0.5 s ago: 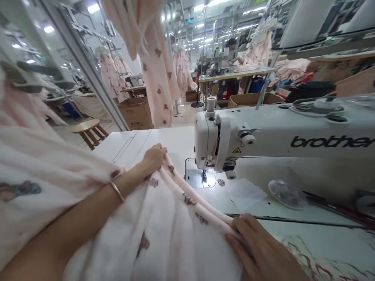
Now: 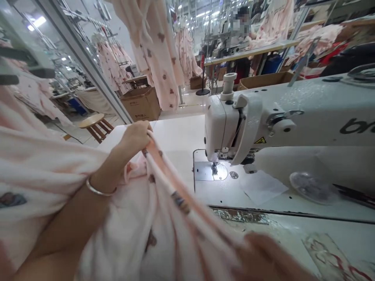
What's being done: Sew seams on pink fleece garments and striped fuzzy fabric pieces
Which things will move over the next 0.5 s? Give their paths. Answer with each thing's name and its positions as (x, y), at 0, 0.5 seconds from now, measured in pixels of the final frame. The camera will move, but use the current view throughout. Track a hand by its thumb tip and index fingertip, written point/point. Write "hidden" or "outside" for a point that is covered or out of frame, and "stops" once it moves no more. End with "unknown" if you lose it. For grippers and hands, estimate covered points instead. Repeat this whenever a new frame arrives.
pink fleece garment with bear print: (144, 219) (166, 207)
left hand: (147, 137)/(151, 137) (231, 241)/(219, 238)

